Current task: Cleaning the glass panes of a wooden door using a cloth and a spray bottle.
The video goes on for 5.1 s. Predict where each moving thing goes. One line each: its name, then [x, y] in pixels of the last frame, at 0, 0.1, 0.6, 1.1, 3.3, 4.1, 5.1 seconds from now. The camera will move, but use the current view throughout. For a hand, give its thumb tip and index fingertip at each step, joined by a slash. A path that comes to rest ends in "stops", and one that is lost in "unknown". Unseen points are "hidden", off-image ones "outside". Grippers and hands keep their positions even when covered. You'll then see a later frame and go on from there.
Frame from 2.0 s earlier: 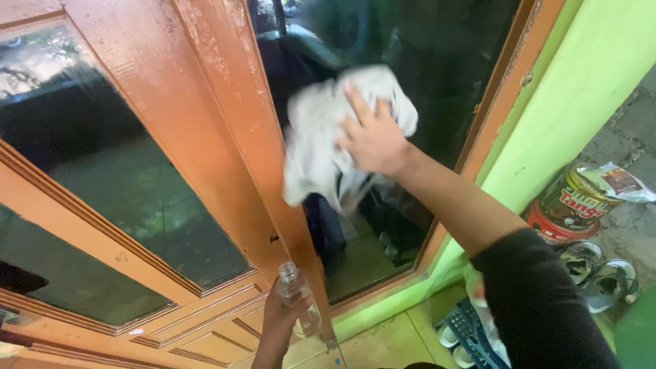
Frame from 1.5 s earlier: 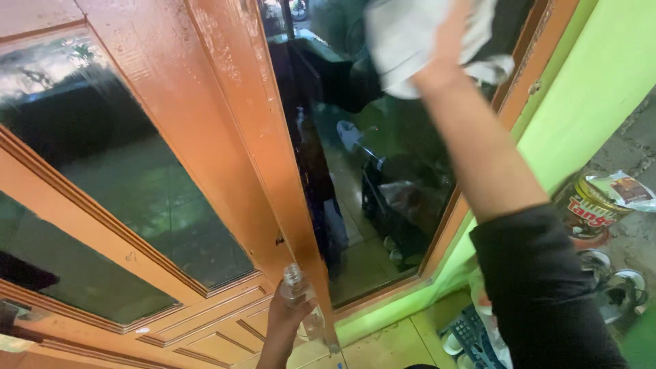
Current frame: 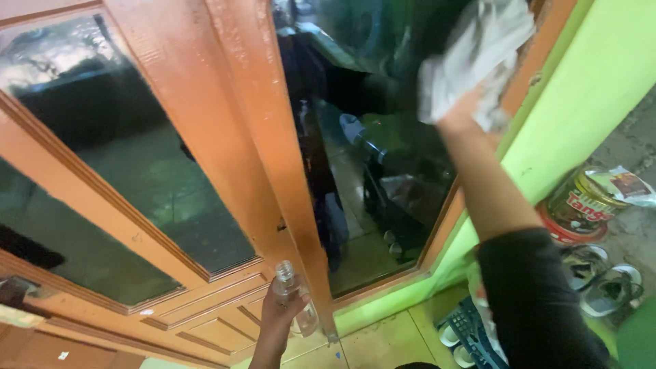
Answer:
light gray cloth: [474, 56] [424, 62] [456, 108] [338, 142] hidden outside [333, 138]
clear plastic bottle: [294, 297] [298, 297] [293, 299] [293, 296] [289, 281] [295, 283] [298, 288]
left hand: [305, 297]/[294, 276] [309, 297]/[299, 275] [305, 298]/[293, 279] [305, 295]/[295, 273] [299, 272]/[283, 253] [311, 278]/[295, 259] [312, 284]/[300, 263]
right hand: [434, 124]/[435, 97] [416, 107]/[411, 78] [426, 130]/[435, 103] [362, 146]/[357, 138] unknown

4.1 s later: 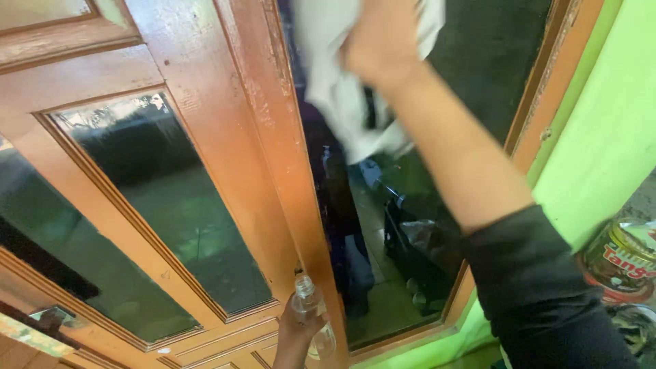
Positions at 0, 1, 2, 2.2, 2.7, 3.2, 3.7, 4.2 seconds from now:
light gray cloth: [343, 62] [355, 177] [387, 245] [417, 273] [408, 280] [396, 275] [387, 291] [436, 258]
clear plastic bottle: [312, 317] [314, 321] [315, 328] [329, 332] [362, 294] [356, 253] [379, 265] [342, 323]
left hand: [327, 312]/[313, 291] [328, 318]/[318, 296] [328, 331]/[321, 304] [340, 338]/[335, 300] [367, 305]/[367, 264] [373, 266]/[366, 231] [393, 289]/[386, 236] [353, 351]/[363, 305]
right hand: [325, 65]/[346, 29] [380, 175]/[378, 169] [404, 256]/[392, 253] [429, 268]/[408, 254] [420, 270]/[405, 259] [443, 304]/[430, 282] [385, 316]/[387, 286] [441, 249]/[443, 233]

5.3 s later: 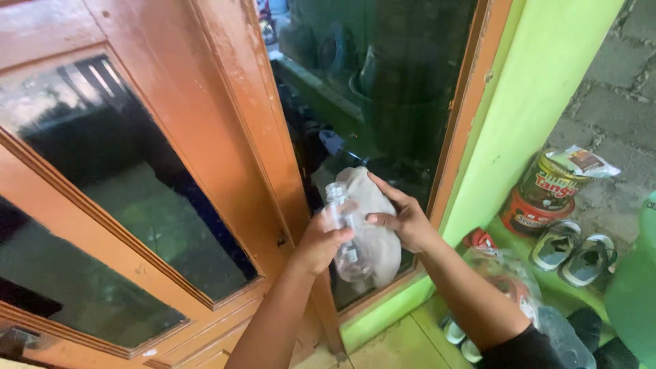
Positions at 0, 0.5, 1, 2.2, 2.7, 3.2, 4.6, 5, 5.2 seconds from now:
light gray cloth: [371, 225] [343, 130] outside hidden hidden outside outside [374, 2] [324, 15]
clear plastic bottle: [345, 232] [281, 235] [290, 210] [301, 172] [305, 170] [296, 172] stops
left hand: [350, 235]/[356, 205] [294, 240]/[290, 193] [304, 214]/[292, 178] [317, 173]/[298, 137] [321, 174]/[299, 138] [312, 178]/[295, 138] [311, 180]/[295, 142] [315, 179]/[298, 138] [313, 176]/[295, 136]

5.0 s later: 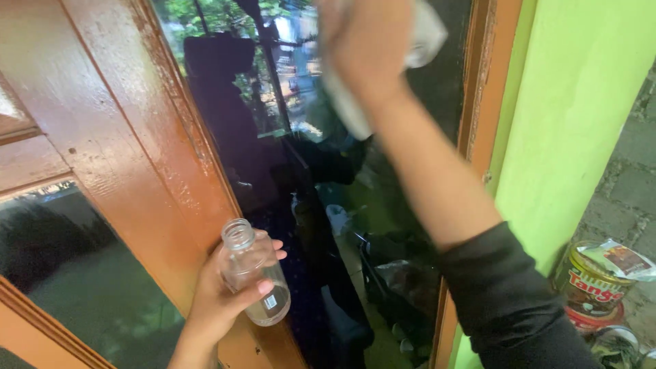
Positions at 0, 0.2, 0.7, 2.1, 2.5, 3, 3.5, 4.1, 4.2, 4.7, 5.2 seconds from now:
light gray cloth: [340, 112] [284, 128] [445, 99] [361, 215] [401, 111] [393, 154] [285, 115] [441, 131] [411, 121] [389, 239] [328, 238]
clear plastic bottle: [254, 274] [253, 271] [256, 273] [251, 271] [251, 272] [250, 270] [250, 268] [257, 267] [253, 265] [248, 263] [243, 258]
left hand: [271, 285]/[261, 236] [269, 282]/[258, 233] [272, 283]/[263, 236] [266, 282]/[258, 235] [266, 285]/[257, 235] [265, 283]/[255, 233] [265, 283]/[255, 232] [272, 282]/[263, 231] [269, 281]/[259, 230] [264, 279]/[254, 229] [259, 275]/[249, 225]

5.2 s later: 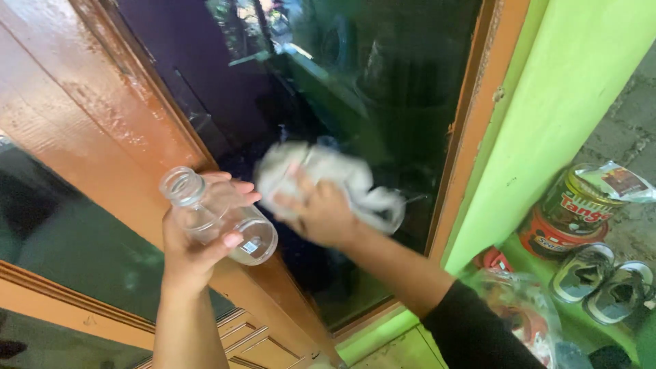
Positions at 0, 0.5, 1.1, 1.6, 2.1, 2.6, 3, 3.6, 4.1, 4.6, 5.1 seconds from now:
light gray cloth: [323, 184] [425, 166] [379, 229] [361, 153] [424, 207] [323, 233] [412, 204] [356, 244] [365, 188] [396, 220] [332, 237]
clear plastic bottle: [220, 217] [232, 218] [229, 215] [228, 214] [232, 214] [247, 269] [255, 305] [259, 321] [271, 319] [274, 320] [281, 321]
left hand: [240, 235]/[224, 177] [250, 237]/[236, 180] [248, 234]/[234, 176] [246, 235]/[232, 174] [254, 231]/[234, 176] [268, 278]/[243, 234] [276, 310]/[253, 280] [278, 325]/[259, 297] [289, 323]/[270, 295] [291, 323]/[272, 296] [297, 325]/[282, 298]
right hand: [289, 217]/[282, 191] [400, 155]/[439, 133] [357, 236]/[365, 217] [312, 177]/[333, 146] [398, 199]/[427, 181] [315, 256]/[303, 238] [390, 201]/[415, 183] [341, 253]/[342, 239] [337, 200]/[356, 177] [378, 227]/[391, 209] [325, 259]/[315, 241]

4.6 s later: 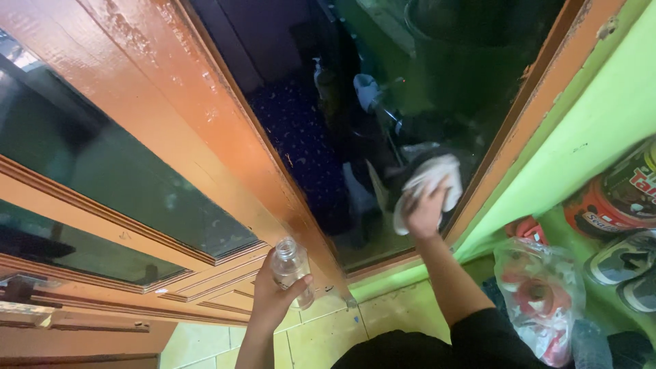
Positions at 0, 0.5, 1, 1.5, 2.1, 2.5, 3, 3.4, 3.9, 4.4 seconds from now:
light gray cloth: [430, 188] [359, 197] [421, 217] [397, 171] [457, 158] [370, 212] [440, 151] [366, 220] [415, 166] [437, 185]
clear plastic bottle: [293, 273] [300, 275] [298, 274] [301, 277] [302, 276] [303, 273] [313, 273] stops
left hand: [310, 278]/[293, 249] [315, 280]/[303, 252] [313, 281]/[303, 255] [314, 283]/[302, 254] [315, 281]/[305, 256] [317, 279]/[306, 252] [327, 280]/[317, 253] [324, 277]/[316, 250] [326, 279]/[317, 255] [326, 281]/[317, 257]
right hand: [410, 193]/[428, 175] [348, 218]/[341, 199] [427, 219]/[421, 197] [365, 190]/[391, 165] [437, 157]/[473, 142] [359, 222]/[365, 195] [411, 158]/[451, 144] [370, 231]/[360, 216] [395, 182]/[408, 161] [422, 196]/[443, 181]

